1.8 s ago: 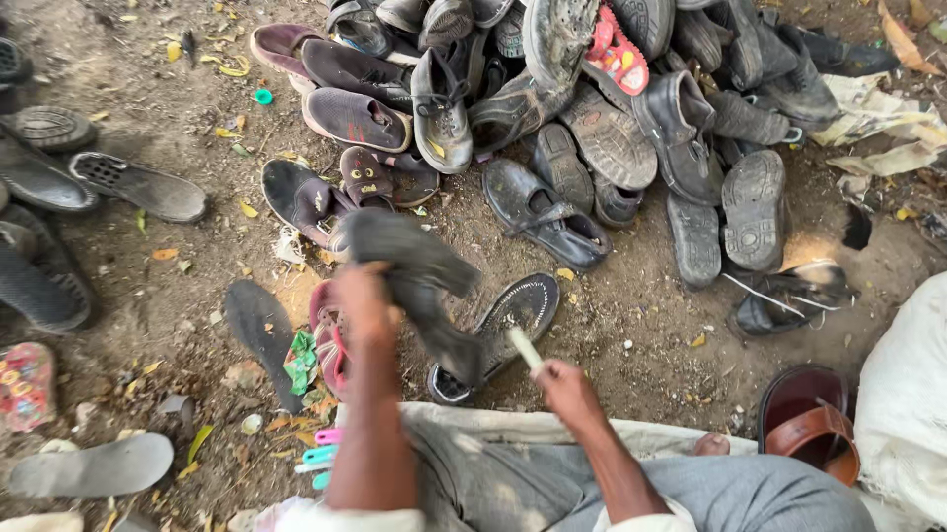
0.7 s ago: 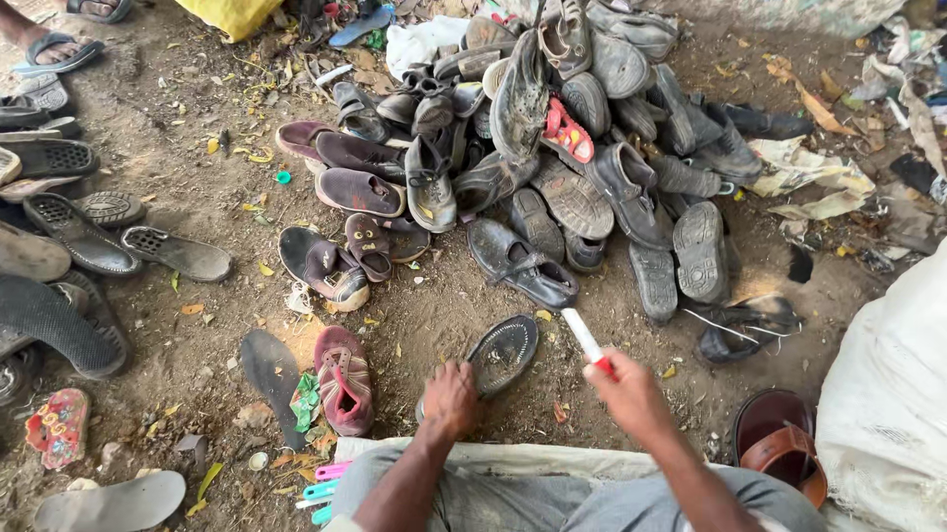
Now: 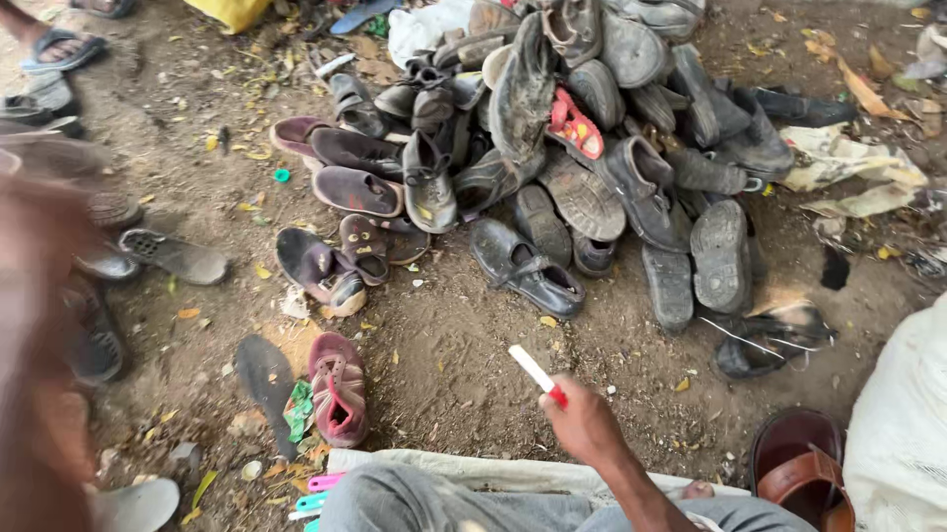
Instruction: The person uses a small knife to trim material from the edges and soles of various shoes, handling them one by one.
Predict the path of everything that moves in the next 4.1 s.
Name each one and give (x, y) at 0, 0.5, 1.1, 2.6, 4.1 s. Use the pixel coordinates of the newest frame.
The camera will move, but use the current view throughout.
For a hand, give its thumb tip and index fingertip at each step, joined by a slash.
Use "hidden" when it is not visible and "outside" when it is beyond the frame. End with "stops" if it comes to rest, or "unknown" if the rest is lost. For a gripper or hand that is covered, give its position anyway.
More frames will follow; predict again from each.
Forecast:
small knife with red handle: (537, 375) (543, 374) (549, 373) (530, 381) (506, 390)
black strap shoe: (525, 267) (515, 263) (500, 319) (498, 344) (508, 340)
left hand: (306, 321)/(290, 318) (574, 305)/(560, 304) (501, 377)/(487, 339) (509, 368)/(507, 368) (508, 358)/(506, 358)
right hand: (545, 400)/(550, 399) (549, 457)/(556, 456) (563, 392)/(565, 397) (537, 396)/(543, 401) (509, 399)/(500, 405)

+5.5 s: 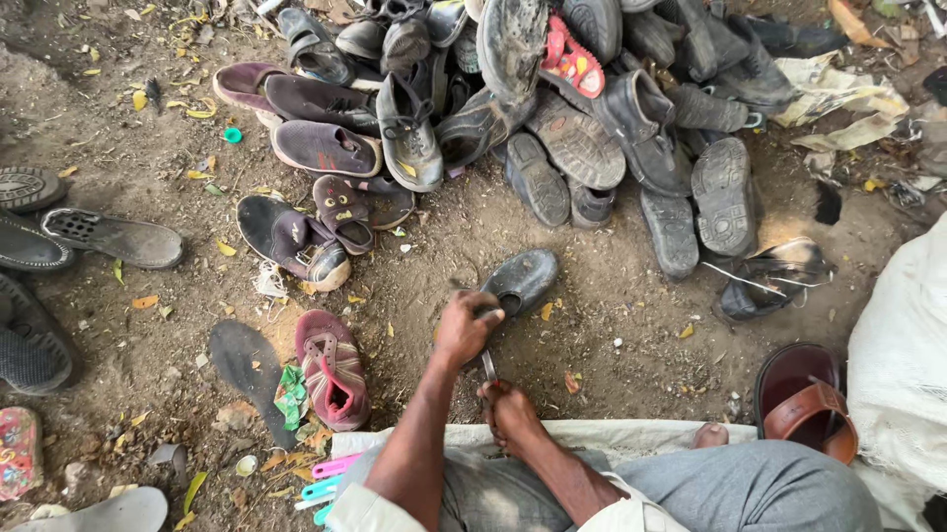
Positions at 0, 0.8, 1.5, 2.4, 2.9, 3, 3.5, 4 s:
small knife with red handle: (488, 368) (520, 347) (529, 356) (523, 370) (519, 393) (518, 379) (508, 371) (527, 363)
black strap shoe: (500, 300) (512, 282) (512, 275) (520, 280) (512, 283) (515, 278) (501, 275) (514, 272)
left hand: (502, 315)/(488, 303) (522, 334)/(516, 331) (526, 324)/(524, 328) (532, 328)/(529, 331) (529, 321)/(521, 324) (530, 322)/(520, 327) (523, 311)/(521, 319) (531, 363)/(528, 327)
right hand: (489, 382)/(481, 388) (530, 358)/(530, 357) (530, 373)/(531, 384) (526, 383)/(522, 384) (517, 396)/(516, 400) (516, 392)/(516, 394) (506, 388)/(500, 394) (533, 370)/(529, 374)

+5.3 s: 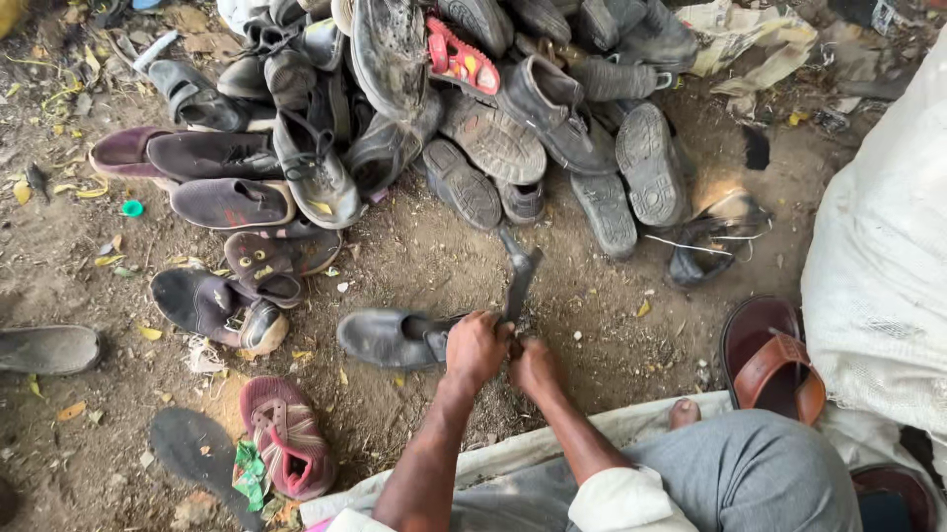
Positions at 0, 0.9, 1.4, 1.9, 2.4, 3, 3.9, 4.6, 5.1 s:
small knife with red handle: (513, 338) (507, 364) (503, 365) (513, 342) (504, 337) (503, 393) (497, 377) (502, 377) (494, 365)
black strap shoe: (414, 340) (398, 351) (405, 354) (461, 384) (439, 386) (442, 390) (441, 394) (445, 379) (445, 375)
left hand: (509, 318)/(500, 324) (494, 311)/(484, 311) (486, 303)/(474, 315) (495, 319)/(478, 328) (485, 311)/(471, 325) (478, 303)/(467, 320) (477, 310)/(461, 320) (455, 331)/(444, 325) (307, 335)/(309, 334)
right hand: (518, 344)/(513, 355) (510, 375)/(515, 390) (504, 379)/(512, 390) (518, 351)/(522, 363) (503, 348)/(507, 356) (505, 395)/(510, 404) (505, 394)/(513, 403) (501, 383)/(506, 391) (497, 377)/(506, 385)

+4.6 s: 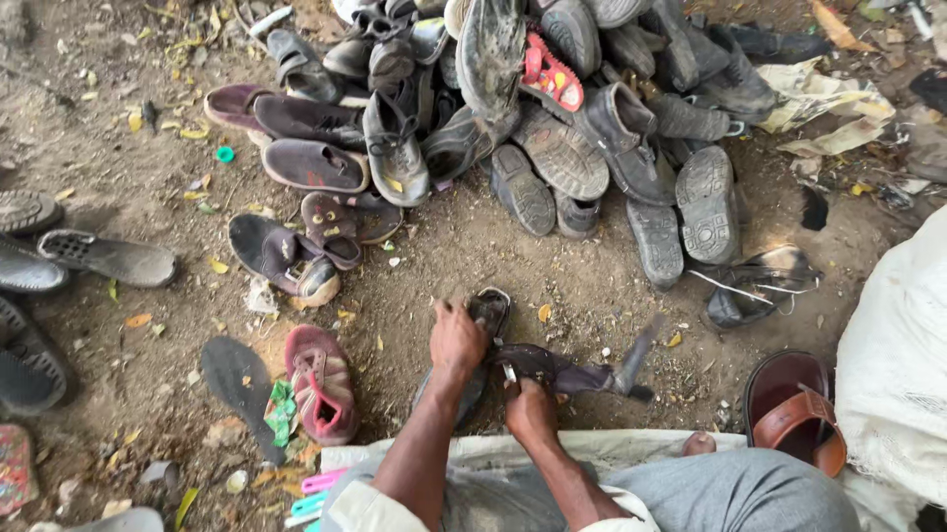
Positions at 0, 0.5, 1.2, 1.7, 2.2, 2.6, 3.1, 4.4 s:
small knife with red handle: (511, 375) (507, 362) (506, 352) (506, 357) (505, 355) (508, 352) (505, 374) (495, 416)
black strap shoe: (462, 362) (463, 358) (463, 358) (463, 349) (465, 340) (463, 343) (461, 339) (472, 346)
left hand: (478, 321)/(469, 314) (344, 295)/(345, 295) (325, 463)/(307, 441) (491, 349)/(477, 339) (493, 337)/(480, 330) (496, 335)/(487, 329) (497, 329)/(485, 324) (493, 319)/(480, 326)
right hand: (509, 381)/(512, 390) (508, 374)/(514, 383) (508, 363)/(514, 370) (507, 363)/(512, 369) (502, 370)/(510, 378) (507, 366)/(511, 372) (509, 389)/(512, 393) (497, 419)/(499, 433)

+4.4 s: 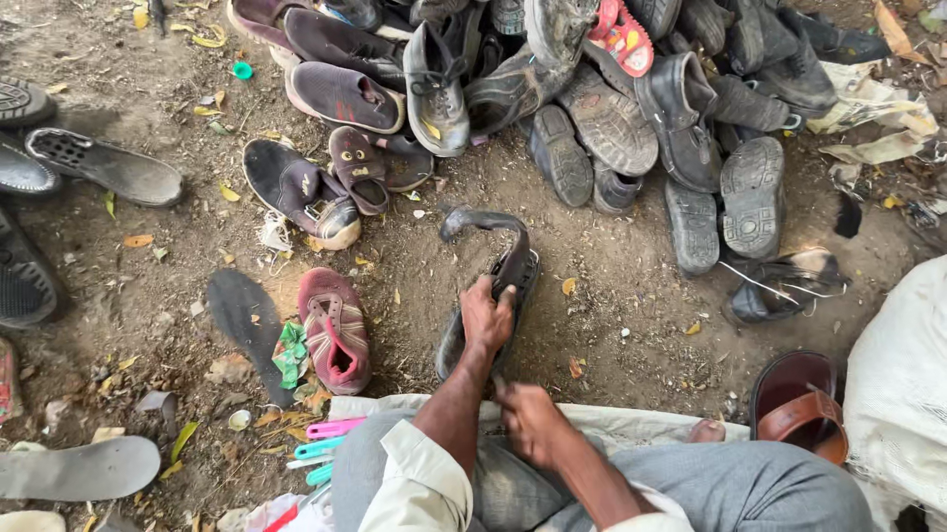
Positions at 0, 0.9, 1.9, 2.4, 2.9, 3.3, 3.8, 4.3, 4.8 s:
small knife with red handle: (500, 386) (520, 366) (526, 386) (513, 405) (511, 399) (543, 353) (538, 328) (531, 350) (509, 371)
black strap shoe: (485, 313) (521, 290) (491, 297) (495, 302) (493, 302) (474, 299) (451, 298) (444, 300) (438, 301)
left hand: (510, 288)/(495, 294) (546, 340)/(507, 301) (519, 287)/(498, 291) (522, 289)/(503, 293) (517, 282)/(500, 291) (466, 272)/(454, 290) (541, 318)/(536, 290) (527, 305)/(517, 291) (526, 298)/(514, 291)
right hand: (501, 389)/(502, 402) (520, 364)/(523, 366) (537, 393)/(538, 407) (523, 411)/(526, 423) (518, 409)/(518, 423) (539, 356)/(540, 367) (539, 335)/(538, 338) (537, 356)/(539, 370) (517, 375)/(517, 382)

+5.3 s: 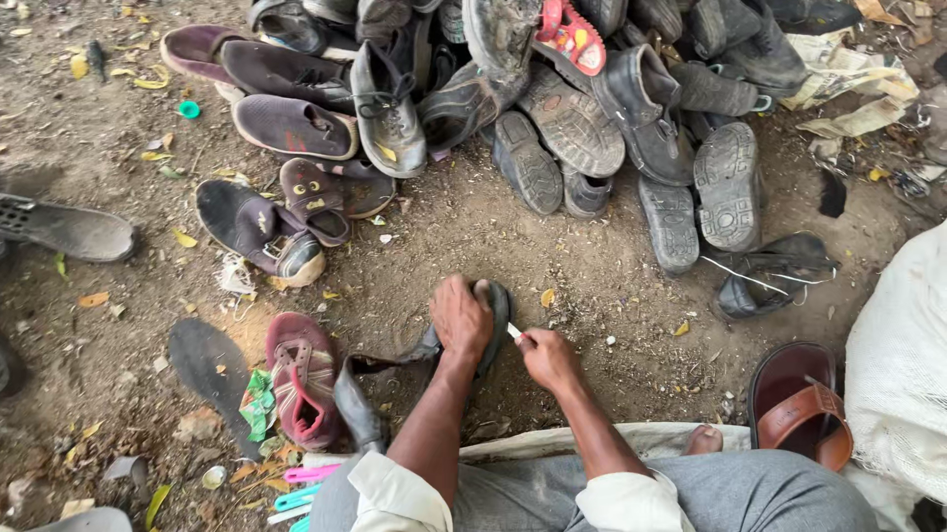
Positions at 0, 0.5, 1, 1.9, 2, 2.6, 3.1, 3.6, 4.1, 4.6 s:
small knife with red handle: (518, 335) (510, 362) (494, 382) (475, 443) (479, 432) (509, 354) (541, 345) (582, 319) (554, 343) (541, 365)
black strap shoe: (436, 355) (431, 351) (425, 353) (435, 350) (439, 352) (483, 397) (483, 397) (451, 353) hidden hidden
left hand: (489, 280)/(472, 281) (509, 307)/(496, 280) (506, 306)/(495, 280) (507, 306)/(494, 281) (509, 303)/(497, 281) (198, 420)/(188, 394) (368, 423)/(331, 416) (430, 377)/(400, 349) (136, 295)/(110, 292) (535, 191)/(500, 198)
right hand: (524, 342)/(524, 348) (518, 367)/(521, 383) (502, 385)/(504, 396) (489, 440)/(489, 444) (492, 441)/(498, 447) (528, 369)/(531, 374) (553, 366)/(558, 367) (600, 342)/(604, 342) (574, 358)/(577, 361) (560, 377)/(564, 377)

